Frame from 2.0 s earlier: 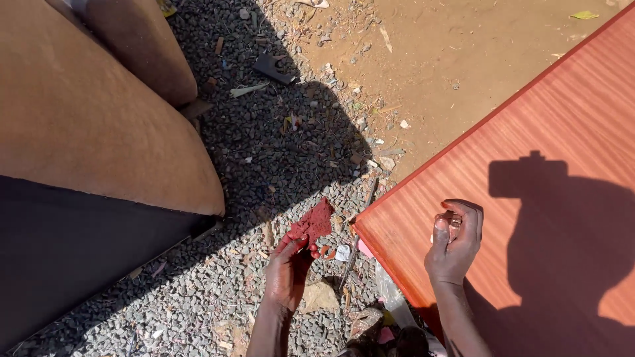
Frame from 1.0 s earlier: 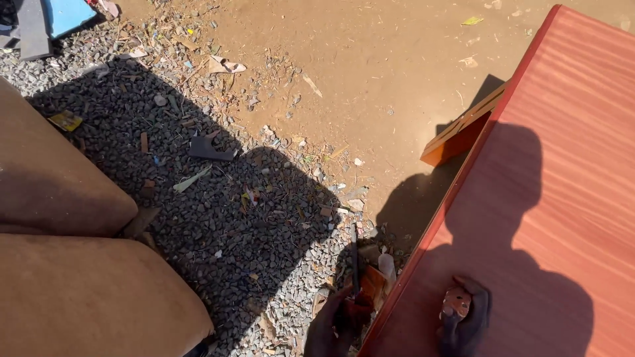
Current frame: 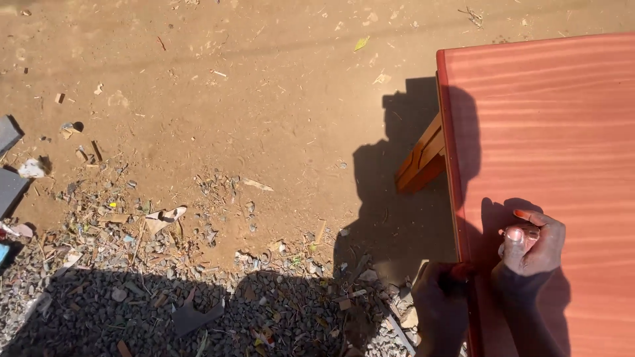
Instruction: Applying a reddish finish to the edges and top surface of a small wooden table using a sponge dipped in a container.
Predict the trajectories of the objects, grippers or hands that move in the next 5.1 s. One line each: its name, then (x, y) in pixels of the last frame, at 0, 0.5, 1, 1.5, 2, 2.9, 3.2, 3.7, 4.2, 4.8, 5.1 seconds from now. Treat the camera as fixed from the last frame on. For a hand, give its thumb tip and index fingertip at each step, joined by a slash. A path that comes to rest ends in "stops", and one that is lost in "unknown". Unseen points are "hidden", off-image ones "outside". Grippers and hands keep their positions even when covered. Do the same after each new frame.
red-stained sponge: (457, 275) (423, 72) (424, 66) (555, 41) (226, 61) outside outside outside outside outside outside
round perforated sanding disc: (526, 236) (526, 74) (550, 17) (357, 118) outside outside outside outside outside outside outside
left hand: (463, 275)/(465, 270) (432, 74)/(433, 69) (415, 66)/(420, 63) (548, 45)/(555, 45) (230, 37)/(234, 49) outside outside outside outside outside outside
right hand: (519, 226)/(522, 215) (521, 63)/(524, 66) outside/(540, 31) (373, 108)/(384, 118) outside/(241, 9) outside outside outside outside outside outside

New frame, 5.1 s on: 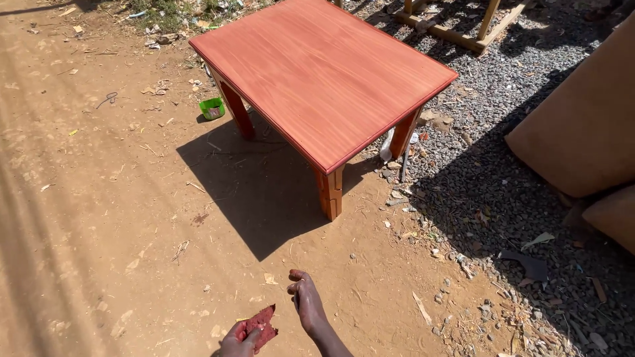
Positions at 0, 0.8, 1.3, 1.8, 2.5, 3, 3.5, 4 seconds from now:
red-stained sponge: (261, 326) (212, 212) (181, 141) (193, 80) (165, 41) (154, 41) (183, 71) (211, 110)
round perforated sanding disc: (286, 284) (236, 187) (210, 118) (217, 79) (184, 35) (173, 41) (190, 55) (199, 88)
left hand: (263, 325)/(251, 324) (205, 206)/(205, 201) (175, 137)/(175, 138) (184, 76)/(188, 76) (158, 39)/(159, 41) (150, 39)/(151, 40) (180, 70)/(182, 71) (199, 109)/(194, 112)
right hand: (295, 289)/(290, 275) (240, 175)/(234, 181) (210, 106)/(210, 114) (216, 76)/(217, 79) (188, 27)/(184, 35) (169, 35)/(176, 43) (186, 50)/(190, 59) (197, 85)/(197, 91)

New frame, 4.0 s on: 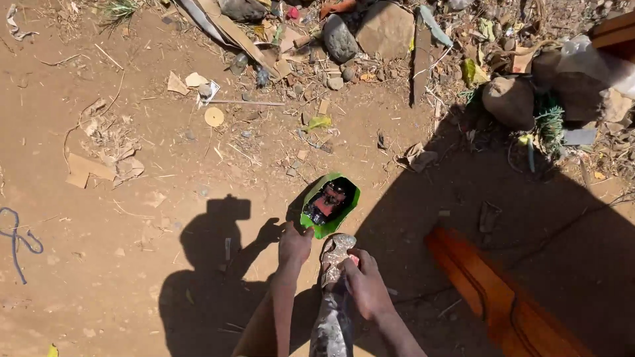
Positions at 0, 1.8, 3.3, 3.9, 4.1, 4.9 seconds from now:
red-stained sponge: (328, 201) outside outside outside outside outside
round perforated sanding disc: (352, 262) outside outside outside outside outside
green plastic container: (329, 204) outside outside outside outside outside
left hand: (311, 227)/(289, 222) outside outside outside outside outside
right hand: (347, 263)/(340, 262) outside outside outside outside outside

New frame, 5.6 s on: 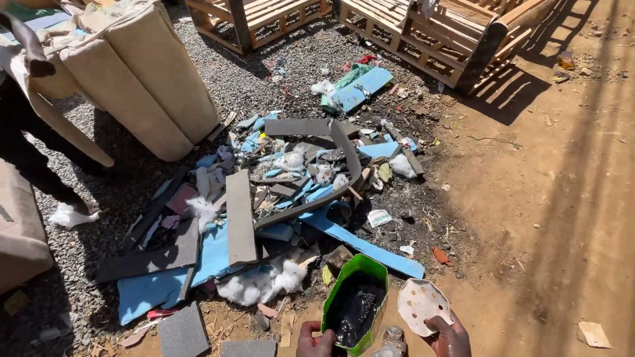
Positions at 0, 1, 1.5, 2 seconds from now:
red-stained sponge: (361, 302) (406, 99) hidden hidden
round perforated sanding disc: (424, 306) (456, 101) (417, 36) (360, 23)
green plastic container: (355, 303) (406, 100) (385, 59) (335, 35)
left hand: (332, 334)/(327, 331) (408, 110)/(403, 115) (391, 66)/(388, 70) (343, 38)/(341, 44)
right hand: (430, 317)/(437, 306) (466, 90)/(466, 94) (408, 28)/(410, 39) (347, 21)/(354, 22)

